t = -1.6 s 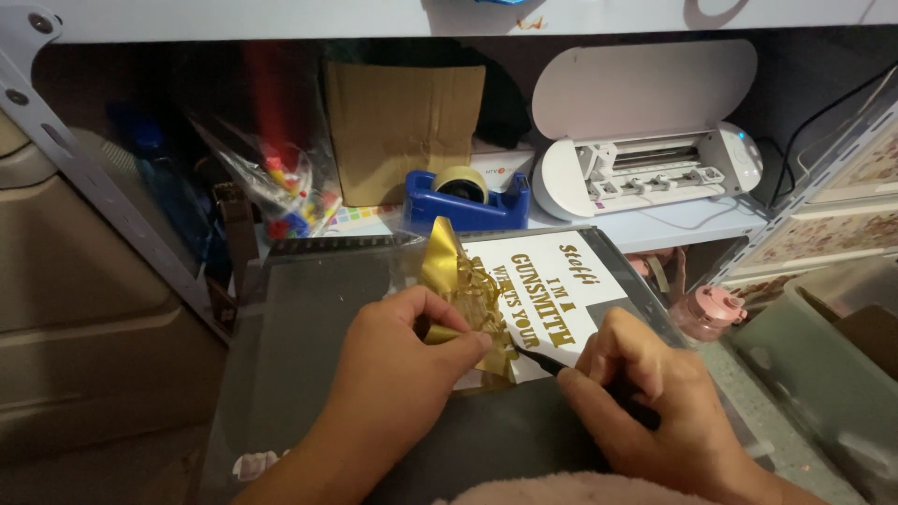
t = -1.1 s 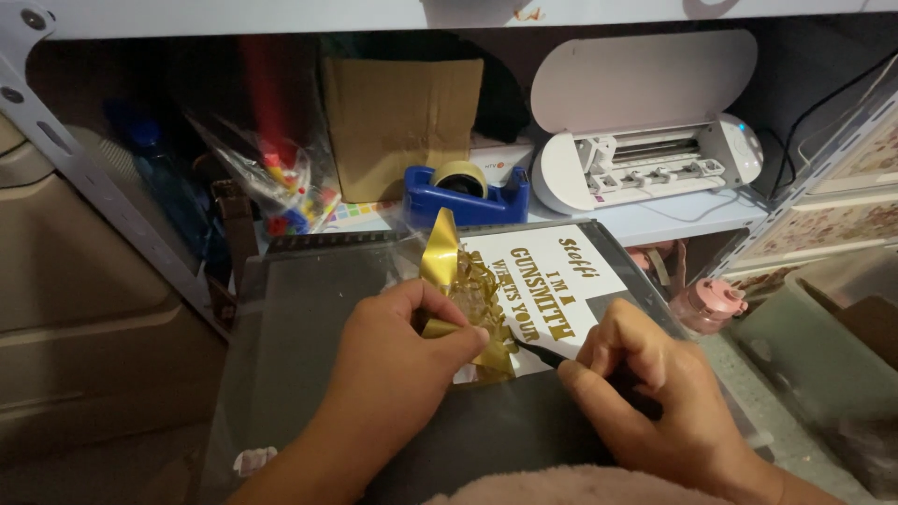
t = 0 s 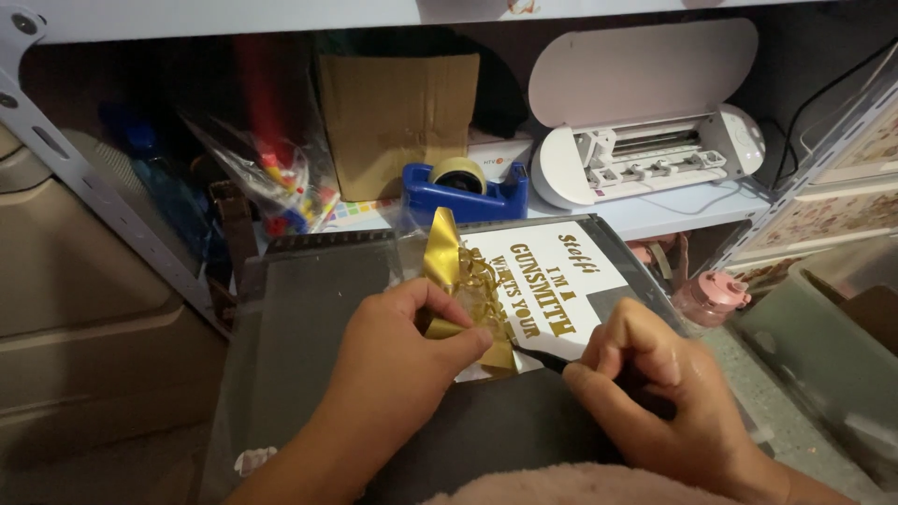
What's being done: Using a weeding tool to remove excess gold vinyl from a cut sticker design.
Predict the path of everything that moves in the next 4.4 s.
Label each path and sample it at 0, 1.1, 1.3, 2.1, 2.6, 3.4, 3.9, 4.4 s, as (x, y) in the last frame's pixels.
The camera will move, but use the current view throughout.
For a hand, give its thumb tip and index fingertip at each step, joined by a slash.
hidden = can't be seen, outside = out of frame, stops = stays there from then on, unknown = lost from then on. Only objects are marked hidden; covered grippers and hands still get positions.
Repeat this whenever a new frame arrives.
black weeding tweezers: (557, 363) (555, 367) (557, 362) (606, 261) (600, 269) (583, 283) (580, 288) (578, 289)
right hand: (570, 366)/(613, 388) (567, 370)/(615, 391) (568, 361)/(622, 380) (640, 236)/(623, 243) (629, 246)/(632, 251) (574, 282)/(592, 268) stops

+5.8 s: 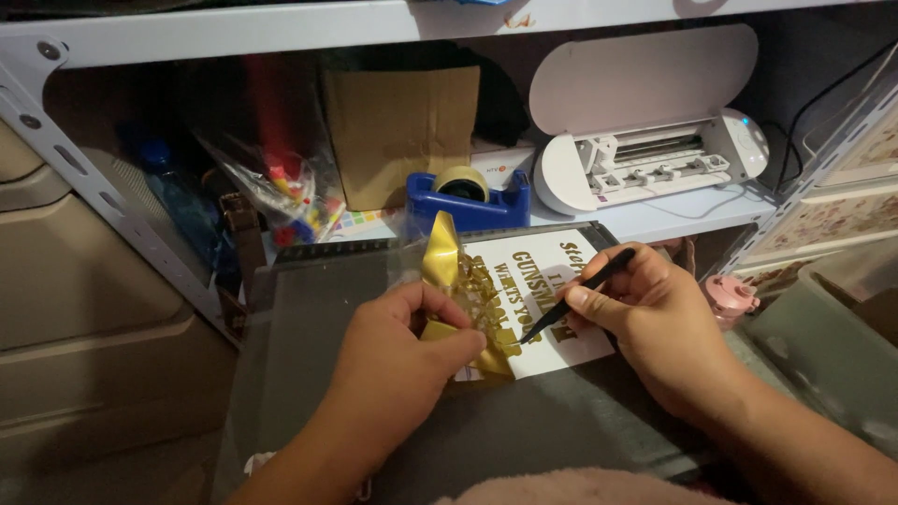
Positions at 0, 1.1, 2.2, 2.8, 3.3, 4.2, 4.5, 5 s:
black weeding tweezers: (578, 295) (579, 295) (605, 252) (597, 311) (515, 188) (544, 186) (563, 210) (596, 256)
white sticker sheet with gold lettering: (535, 300) (535, 300) (535, 300) (510, 308) (510, 307) (506, 291) (488, 295) (509, 363)
crumpled excess gold vinyl: (456, 288) (455, 289) (459, 294) (444, 270) (435, 266) (431, 266) (436, 249) (466, 283)
left hand: (474, 342)/(463, 337) (466, 338)/(455, 330) (499, 317)/(467, 333) (425, 295)/(420, 276) (420, 305)/(432, 185) (428, 236)/(408, 202) (442, 229)/(438, 194) (482, 259)/(497, 219)
right hand: (569, 292)/(588, 280) (571, 292)/(591, 279) (604, 251)/(622, 238) (605, 302)/(617, 298) (531, 182)/(537, 177) (554, 179)/(563, 178) (581, 204)/(586, 206) (615, 226)/(622, 238)

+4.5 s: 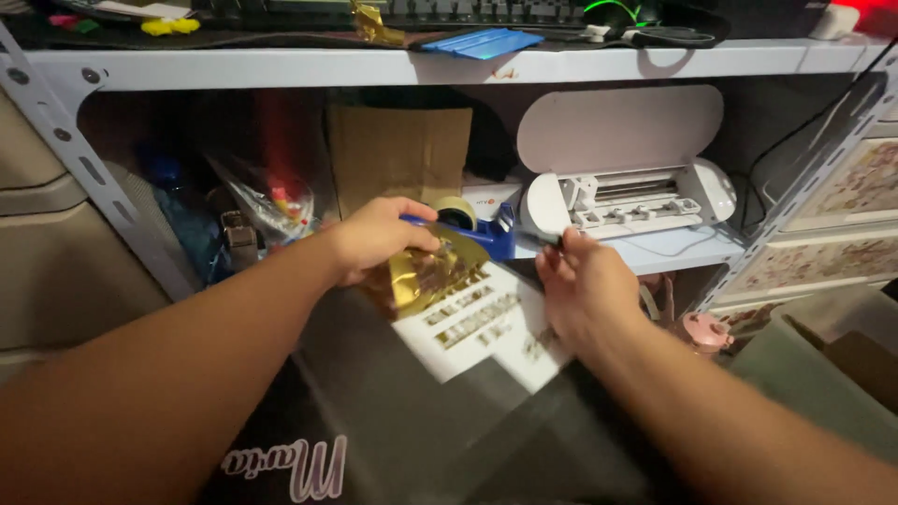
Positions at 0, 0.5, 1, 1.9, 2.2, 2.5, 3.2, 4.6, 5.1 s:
black weeding tweezers: (550, 240) (577, 283) (576, 286) (589, 282) (592, 275) (580, 291) (575, 297) stops
white sticker sheet with gold lettering: (477, 317) (493, 381) (492, 384) (489, 385) stops
crumpled excess gold vinyl: (429, 271) (455, 302) (455, 309) (454, 317) (453, 315) (450, 315) stops
left hand: (436, 252)/(435, 220) (471, 280)/(487, 244) (471, 282)/(502, 266) (475, 288)/(495, 267) (478, 288)/(497, 270) (468, 289)/(491, 267) (463, 287)/(489, 264) (452, 280)/(477, 259) (454, 285)/(461, 264)
right hand: (567, 235)/(572, 237) (595, 256)/(601, 267) (607, 271)/(603, 276) (614, 246)/(578, 272) (580, 272)/(570, 275) (556, 291)/(560, 296) (548, 304)/(559, 302) stops

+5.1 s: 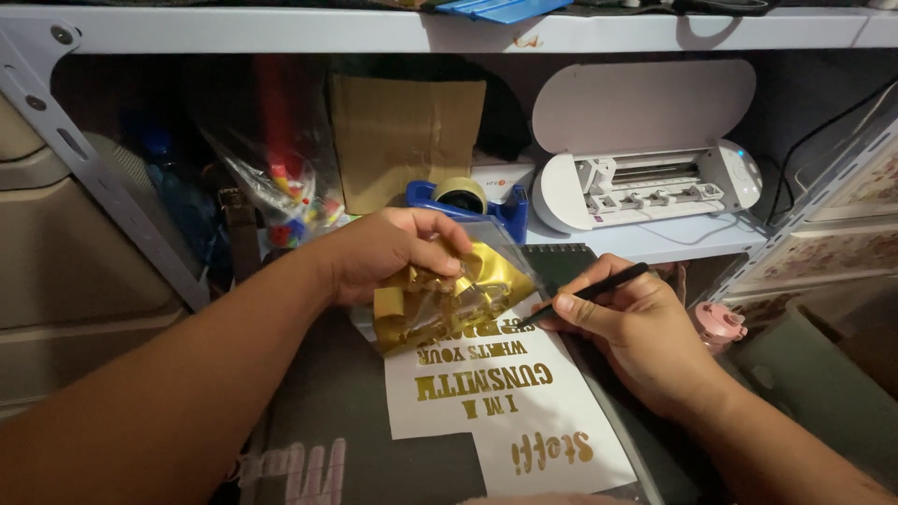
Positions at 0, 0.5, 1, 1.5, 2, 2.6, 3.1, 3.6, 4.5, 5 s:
left hand: (457, 273)/(465, 251) (449, 261)/(450, 241) (438, 264)/(466, 273) (473, 311)/(462, 253) (471, 299)/(477, 275) (472, 298)/(475, 270) (472, 297)/(475, 270) (470, 297)/(477, 270) (470, 292)/(475, 256) (477, 290)/(474, 266)
right hand: (558, 300)/(571, 298) (559, 298)/(571, 297) (560, 297)/(574, 296) (558, 293)/(573, 292) (557, 280)/(571, 280) (541, 289)/(556, 291) stops

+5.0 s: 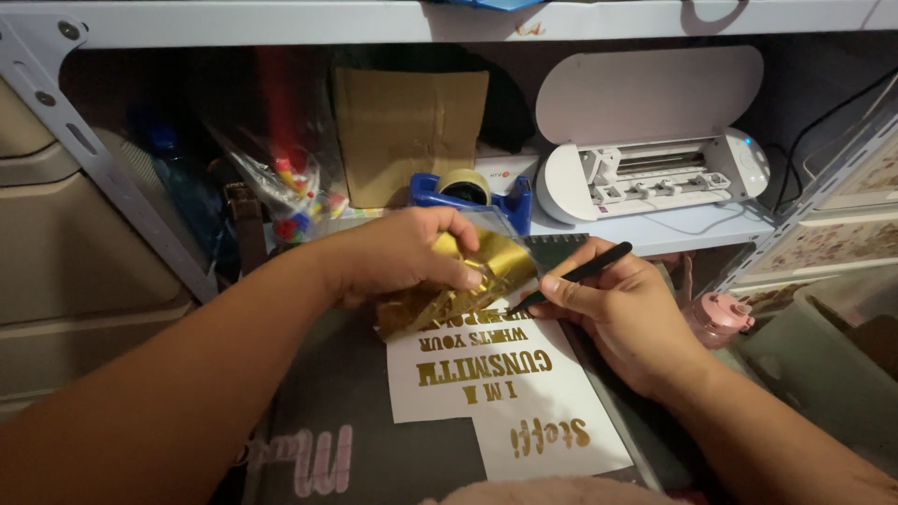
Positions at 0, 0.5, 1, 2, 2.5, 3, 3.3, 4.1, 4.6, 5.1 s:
left hand: (477, 282)/(475, 259) (469, 274)/(494, 276) (464, 274)/(492, 278) (453, 270)/(488, 271) (451, 273)/(488, 274) (450, 274)/(488, 275) (449, 273)/(485, 275) (451, 277)/(486, 278) (455, 277)/(485, 273) (456, 277)/(484, 269)
right hand: (541, 282)/(558, 285) (547, 282)/(560, 284) (542, 288)/(555, 285) (542, 290)/(557, 287) (542, 294)/(554, 290) (544, 292)/(557, 290) (546, 288)/(559, 287) (545, 282)/(559, 282) (548, 278)/(562, 275) (546, 271)/(554, 266)

